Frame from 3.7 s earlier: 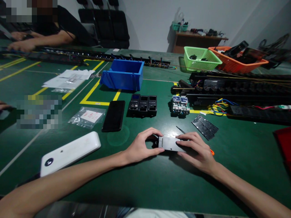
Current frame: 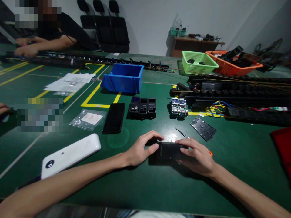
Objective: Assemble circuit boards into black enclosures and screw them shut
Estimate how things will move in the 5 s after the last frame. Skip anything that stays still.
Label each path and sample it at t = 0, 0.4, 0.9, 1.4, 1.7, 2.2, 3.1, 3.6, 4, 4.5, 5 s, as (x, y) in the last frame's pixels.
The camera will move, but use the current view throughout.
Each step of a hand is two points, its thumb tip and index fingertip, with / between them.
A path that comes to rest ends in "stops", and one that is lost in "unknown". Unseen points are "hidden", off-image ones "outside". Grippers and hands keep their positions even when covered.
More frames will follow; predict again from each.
black enclosure with green dot sticker: (168, 151) (163, 168) (164, 153) (161, 147) (160, 146) (158, 145) (156, 143) (154, 141) stops
orange and black screwdriver: (194, 141) (194, 141) (194, 141) (194, 141) (194, 141) (194, 141) (195, 132) (185, 135) (185, 138) stops
left hand: (160, 145)/(164, 139) (166, 154)/(181, 154) (170, 148)/(168, 136) (170, 152)/(163, 131) (169, 150)/(165, 134) (166, 144)/(167, 137) (164, 142)/(164, 135) (162, 139)/(162, 132) stops
right hand: (179, 159)/(180, 153) (181, 174)/(179, 174) (179, 152)/(174, 148) (176, 157)/(169, 148) (175, 157)/(167, 150) (174, 155)/(165, 147) (205, 138)/(202, 133) (195, 137)/(194, 131) (194, 139)/(194, 136) (195, 140)/(195, 135) (196, 141)/(197, 137)

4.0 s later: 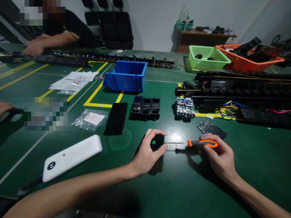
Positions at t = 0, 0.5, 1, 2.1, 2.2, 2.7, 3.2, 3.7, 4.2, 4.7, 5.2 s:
orange and black screwdriver: (191, 144) (192, 144) (194, 146) stops
right hand: (203, 146)/(202, 142) (205, 147)/(204, 142) (205, 149)/(207, 145) (206, 152)/(210, 153) (206, 153)/(210, 156) (208, 154)/(210, 149) (208, 153)/(211, 148) (208, 153)/(211, 147) (206, 152)/(207, 146) (205, 152)/(205, 146) (207, 151)/(206, 145)

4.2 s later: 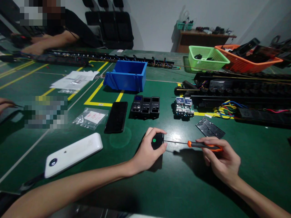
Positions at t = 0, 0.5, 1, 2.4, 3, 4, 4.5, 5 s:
orange and black screwdriver: (193, 144) (193, 145) (192, 144) (192, 144) (192, 144) (188, 142) stops
right hand: (204, 149)/(205, 143) (202, 149)/(203, 143) (204, 148)/(204, 142) (207, 148)/(205, 142) (205, 147)/(205, 143) (200, 145)/(199, 141) (199, 143)/(198, 141) (197, 142)/(197, 147)

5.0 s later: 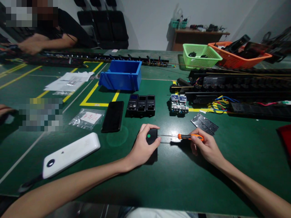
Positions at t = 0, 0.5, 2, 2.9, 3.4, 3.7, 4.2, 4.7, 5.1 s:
orange and black screwdriver: (181, 136) (181, 136) (178, 131) stops
right hand: (190, 136)/(191, 140) (193, 136)/(191, 135) (190, 133)/(189, 130) (189, 131)/(187, 129) (190, 131)/(188, 130) (189, 131)/(189, 132) (190, 133)/(189, 128) (189, 132)/(188, 131) (188, 132)/(188, 134)

